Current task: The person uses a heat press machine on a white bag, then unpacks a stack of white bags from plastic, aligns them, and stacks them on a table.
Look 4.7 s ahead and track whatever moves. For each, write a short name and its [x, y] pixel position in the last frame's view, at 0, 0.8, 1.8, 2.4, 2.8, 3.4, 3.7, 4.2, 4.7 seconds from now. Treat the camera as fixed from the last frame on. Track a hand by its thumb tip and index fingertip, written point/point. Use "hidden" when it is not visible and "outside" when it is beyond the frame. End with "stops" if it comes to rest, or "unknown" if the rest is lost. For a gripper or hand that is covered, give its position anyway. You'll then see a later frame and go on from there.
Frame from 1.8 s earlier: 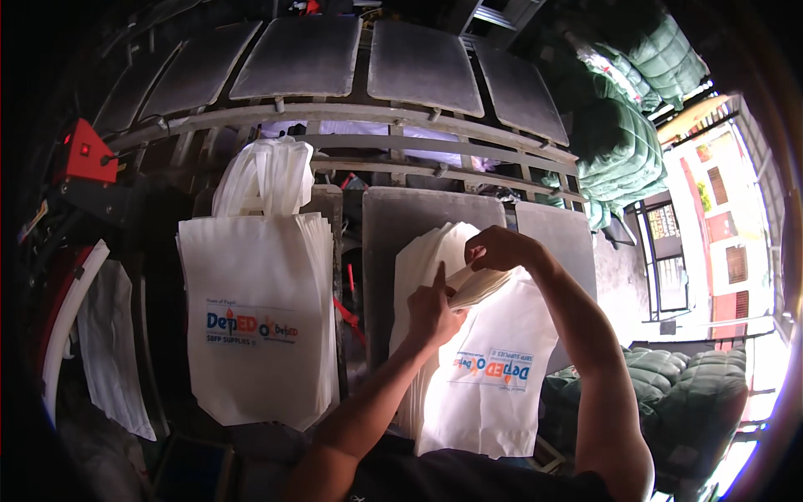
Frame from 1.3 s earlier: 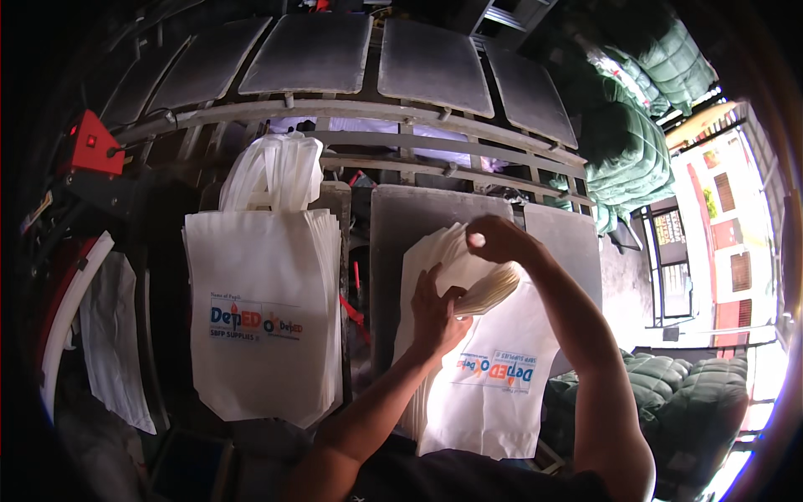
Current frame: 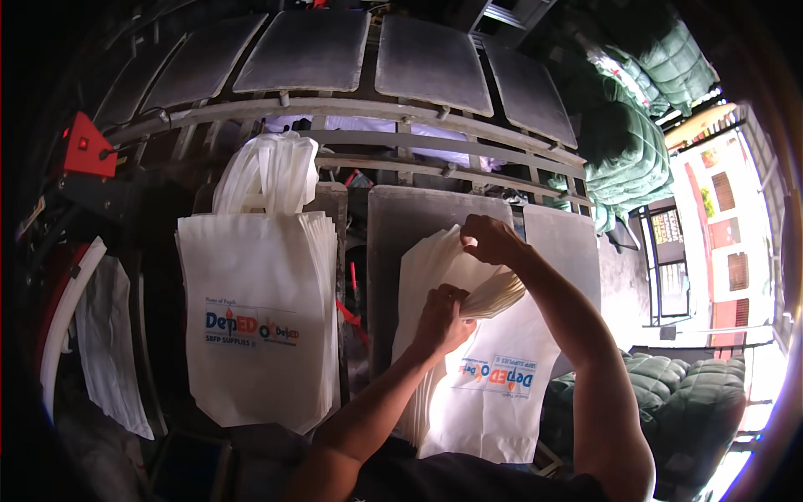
left hand: [471, 318]/[468, 299] [472, 315]/[465, 292] [476, 324]/[477, 302] [472, 315]/[467, 292] [472, 316]/[465, 291] [476, 322]/[471, 303] [482, 321]/[474, 294] [482, 314]/[476, 286] [481, 311]/[462, 281]
right hand: [468, 251]/[466, 240] [475, 252]/[479, 249] [469, 248]/[467, 248] [475, 245]/[472, 235] [481, 252]/[481, 250] [478, 243]/[468, 232] [480, 240]/[479, 237] [479, 253]/[472, 247] [478, 261]/[480, 257]

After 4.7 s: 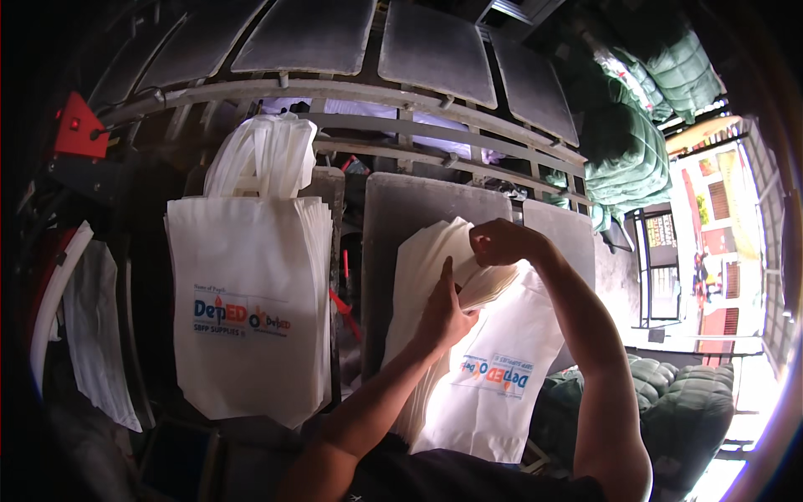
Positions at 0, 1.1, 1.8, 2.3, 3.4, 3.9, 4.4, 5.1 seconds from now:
left hand: [478, 307]/[460, 275] [477, 315]/[460, 280] [473, 312]/[454, 289] [477, 313]/[457, 293] [467, 301]/[443, 281] [468, 304]/[434, 271] [469, 307]/[442, 284] [473, 313]/[431, 267]
right hand: [478, 255]/[479, 251] [459, 234]/[451, 226] [465, 246]/[463, 238] [455, 244]/[446, 239] [452, 259]/[451, 255] [447, 253]/[457, 249] [440, 243]/[437, 233] [441, 236]/[444, 222]

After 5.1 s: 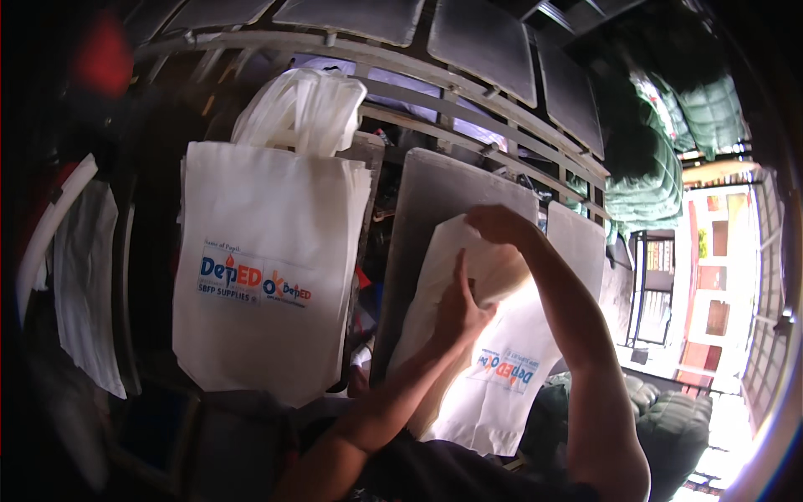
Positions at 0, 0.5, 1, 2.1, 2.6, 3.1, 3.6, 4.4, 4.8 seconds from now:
stack of white printed tote bags: [493, 341] [502, 335] [497, 335] [597, 264] [489, 330] [525, 337] [575, 293] [561, 349] [491, 340]
left hand: [494, 302]/[458, 250] [468, 309]/[430, 251] [454, 328]/[434, 308] [449, 244]/[492, 268] [432, 322]/[420, 313] [459, 316]/[448, 293] [469, 316]/[477, 289] [504, 352]/[512, 313] [462, 326]/[447, 318]
right hand: [469, 219]/[472, 205] [512, 286]/[534, 240] [463, 306]/[448, 292] [644, 313]/[638, 295] [523, 366]/[513, 347] [564, 363]/[568, 345] [575, 376]/[581, 358] [586, 352]/[587, 330] [533, 350]/[528, 330]

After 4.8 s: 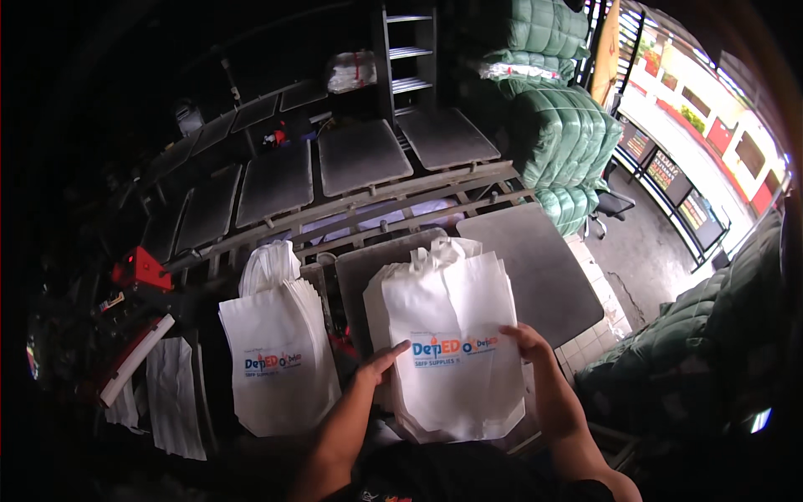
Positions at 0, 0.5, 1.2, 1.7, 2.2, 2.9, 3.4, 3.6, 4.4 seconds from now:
stack of white printed tote bags: [454, 345] [442, 265] [453, 306] [422, 309] [259, 359] [289, 361] [279, 356] [276, 358] [266, 354]
stack of white printed tote bags: [375, 314] [375, 314] [375, 314] [375, 314] [375, 314] [375, 314] [375, 314] [375, 314] [436, 338]
left hand: [409, 341]/[415, 347] [381, 305]/[369, 273] [358, 287]/[351, 260] [316, 305]/[317, 274] [207, 343]/[217, 326] [240, 349]/[238, 342] [243, 391]/[236, 373] [241, 396]/[236, 377] [395, 366]/[369, 362]
right hand: [501, 335]/[493, 324] [514, 299]/[514, 270] [536, 299]/[539, 253] [519, 305]/[511, 265] [294, 280]/[286, 272] [318, 336]/[338, 313] [325, 394]/[341, 367] [323, 413]/[340, 383] [487, 356]/[498, 340]

